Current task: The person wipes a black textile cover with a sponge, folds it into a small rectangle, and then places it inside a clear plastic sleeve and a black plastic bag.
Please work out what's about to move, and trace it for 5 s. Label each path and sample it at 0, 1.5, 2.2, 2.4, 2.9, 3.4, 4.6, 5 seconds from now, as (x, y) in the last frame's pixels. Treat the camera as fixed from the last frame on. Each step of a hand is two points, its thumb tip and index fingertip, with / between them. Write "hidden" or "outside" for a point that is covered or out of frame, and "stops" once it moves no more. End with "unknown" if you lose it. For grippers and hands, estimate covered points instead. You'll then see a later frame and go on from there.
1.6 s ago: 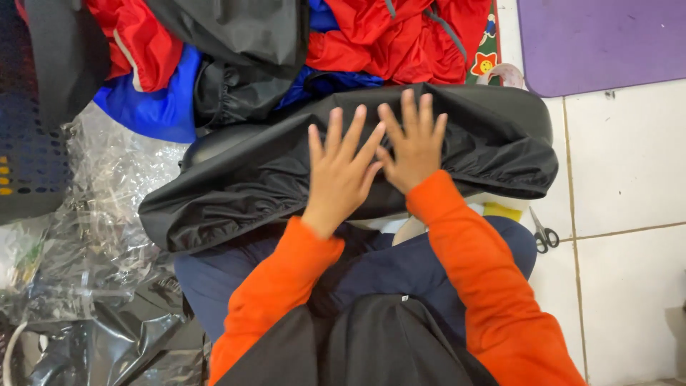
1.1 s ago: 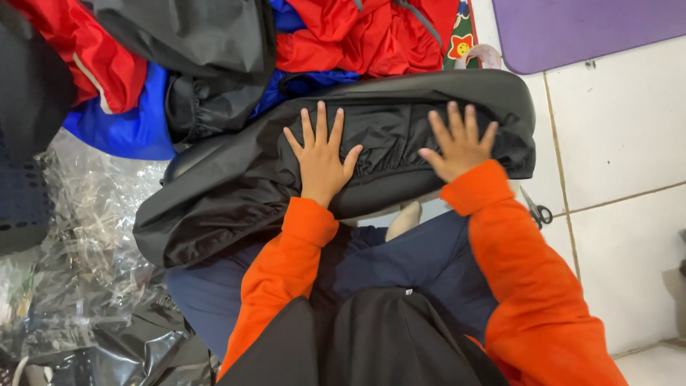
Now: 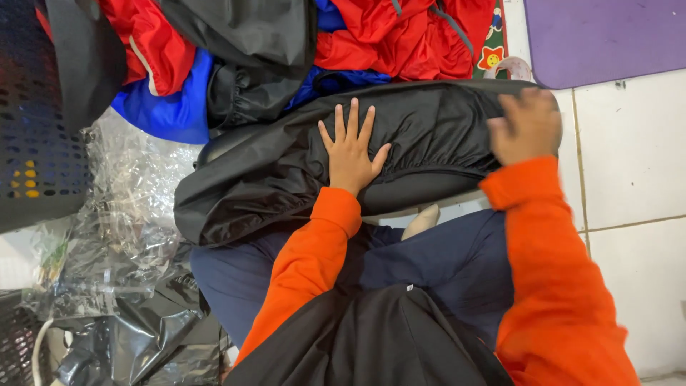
black fabric cover: (359, 150) (356, 156) (361, 162) (361, 158) (362, 156) (364, 148) (331, 149) (331, 148)
yellow sponge: hidden (449, 116) (621, 103) (532, 123) (511, 147) (412, 133) (339, 90) (273, 106)
left hand: (389, 144)/(371, 107) (402, 167)/(382, 118) (404, 158)/(385, 121) (452, 162)/(457, 126) (474, 189)/(490, 162) (430, 183)/(426, 153) (319, 173)/(261, 132) (316, 172)/(263, 134)
right hand: (495, 124)/(505, 96) (450, 124)/(464, 111) (596, 96)/(624, 102) (518, 129)/(556, 115) (507, 149)/(532, 127) (414, 143)/(426, 115) (338, 95)/(355, 76) (278, 109)/(286, 94)

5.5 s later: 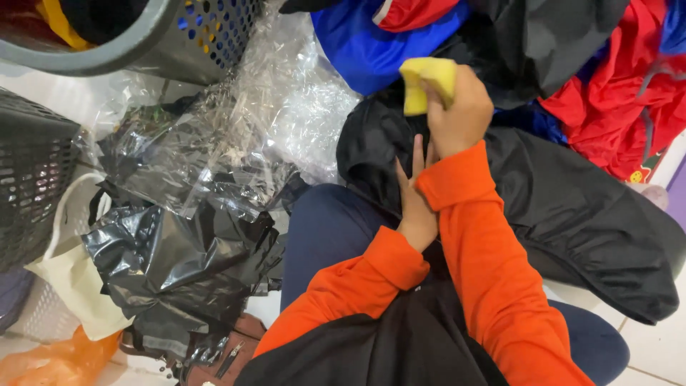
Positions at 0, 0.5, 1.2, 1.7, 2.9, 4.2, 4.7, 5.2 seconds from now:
black fabric cover: (504, 193) (505, 194) (507, 202) (514, 215) (519, 224) (576, 246) (564, 238) (524, 223)
yellow sponge: (428, 84) (462, 111) (558, 203) (606, 221) (639, 357) stops
left hand: (454, 182)/(436, 140) (440, 186)/(434, 141) (489, 235)/(511, 195) (497, 238)/(509, 195) (504, 214)/(507, 162) (630, 263)/(648, 266) (621, 276)/(647, 261) (580, 273)/(590, 252)
right hand: (421, 90)/(437, 72) (455, 113)/(476, 102) (545, 200)/(575, 203) (590, 214)/(622, 215) (650, 355)/(654, 346) (678, 289)/outside (679, 273)/outside (572, 257)/(638, 223)

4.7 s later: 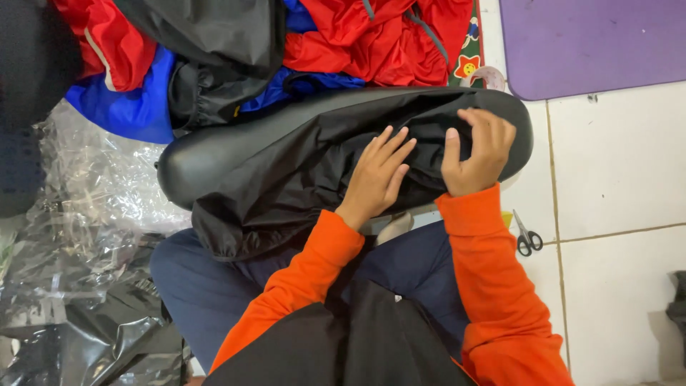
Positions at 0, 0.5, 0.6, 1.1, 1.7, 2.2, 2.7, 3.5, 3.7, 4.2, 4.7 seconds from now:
black fabric cover: (343, 166) (338, 169) (337, 171) (356, 158) (360, 164) (371, 150) (382, 145) (354, 148) stops
left hand: (408, 166)/(415, 141) (410, 179)/(401, 157) (410, 180)/(401, 157) (289, 208)/(241, 170) (246, 216)/(231, 200) (360, 155)/(349, 128) (401, 181)/(396, 155) (398, 185)/(397, 162) (394, 188)/(391, 169) (389, 190)/(394, 168) (405, 195)/(381, 154)
right hand: (442, 134)/(451, 118) (401, 169)/(420, 109) (402, 171)/(417, 110) (401, 158)/(393, 116) (275, 182)/(268, 147) (393, 159)/(384, 143) (447, 137)/(447, 123) (400, 165)/(406, 120) (381, 165)/(389, 129) (391, 170)/(386, 132) (413, 154)/(441, 122)

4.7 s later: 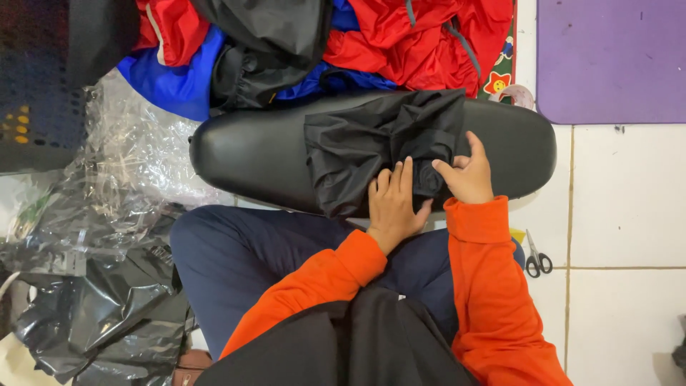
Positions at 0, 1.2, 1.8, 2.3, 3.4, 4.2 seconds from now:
black fabric cover: (384, 148) (332, 165) (320, 165) (319, 156) (334, 142) (346, 155)
left hand: (426, 202)/(408, 158) (321, 211)/(321, 212) (340, 188)/(297, 170) (363, 195)/(295, 170) (350, 181)/(294, 155) (333, 159)/(328, 160)
right hand: (439, 164)/(470, 137) (318, 193)/(309, 163) (306, 153)/(301, 127) (296, 90)/(306, 90) (352, 150)/(357, 138) (366, 158)/(363, 161)

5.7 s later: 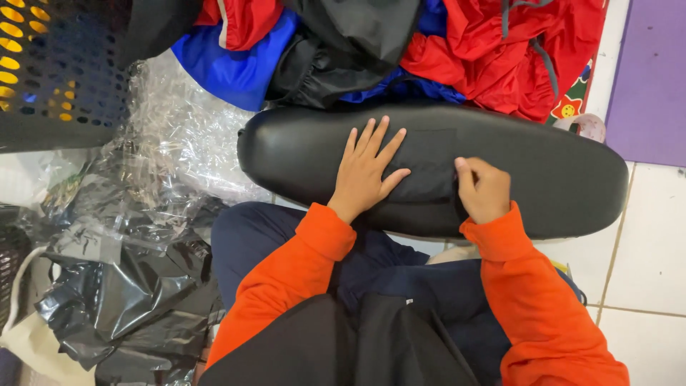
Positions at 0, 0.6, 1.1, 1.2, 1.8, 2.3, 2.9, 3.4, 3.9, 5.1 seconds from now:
black fabric cover: (407, 166) (392, 164) (401, 172) (400, 181) (409, 157) (432, 154) (431, 156) (489, 142) (423, 145) (422, 154)
black plastic bag: (126, 300) (126, 300) (126, 300) (126, 300) (126, 300) (132, 291) (160, 259) (332, 145) (325, 138) (322, 134)
left hand: (409, 169)/(403, 129) (382, 148)/(366, 117) (397, 165)/(392, 131) (395, 167)/(395, 137) (181, 247)/(179, 239) (183, 254)/(165, 255) (210, 225)/(189, 225) (388, 163)/(377, 148) (376, 146)/(374, 147) (390, 149)/(393, 127)
right hand: (459, 164)/(456, 172) (399, 170)/(404, 135) (395, 189)/(400, 142) (394, 195)/(395, 145) (416, 153)/(418, 142) (436, 141)/(441, 141) (439, 145)/(442, 143) (515, 133)/(489, 126) (441, 143)/(438, 126) (428, 150)/(439, 123)

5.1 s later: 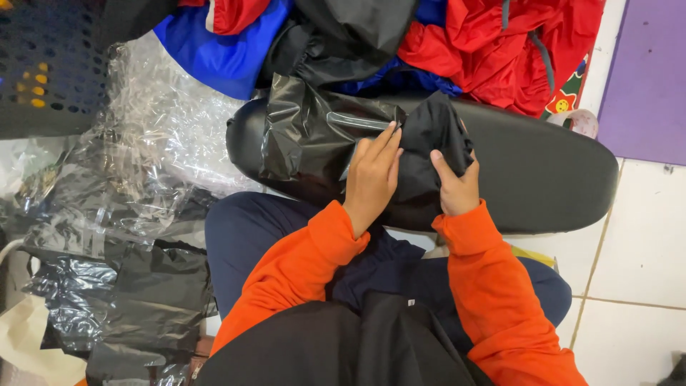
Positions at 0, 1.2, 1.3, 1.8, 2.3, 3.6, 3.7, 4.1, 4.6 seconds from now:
black fabric cover: (429, 155) (479, 171) (476, 188) (421, 196) (413, 211) (412, 175) (413, 177) (432, 181) (407, 161)
black plastic bag: (327, 134) (350, 147) (351, 147) (347, 139) (359, 112) (325, 83) (336, 80) (356, 90) (103, 162)
left hand: (396, 151)/(401, 127) (386, 162)/(417, 128) (389, 164)/(421, 132) (396, 174)/(424, 139) (413, 177)/(446, 155) (380, 135)/(362, 123) (388, 141)/(368, 126) (411, 157)/(377, 135) (189, 186)/(184, 196)
right hand: (435, 152)/(447, 125) (483, 162)/(501, 133) (479, 175)/(492, 145) (430, 177)/(431, 149) (427, 169)/(420, 168) (428, 192)/(426, 148) (427, 188)/(426, 152) (450, 179)/(443, 159) (422, 174)/(422, 161)

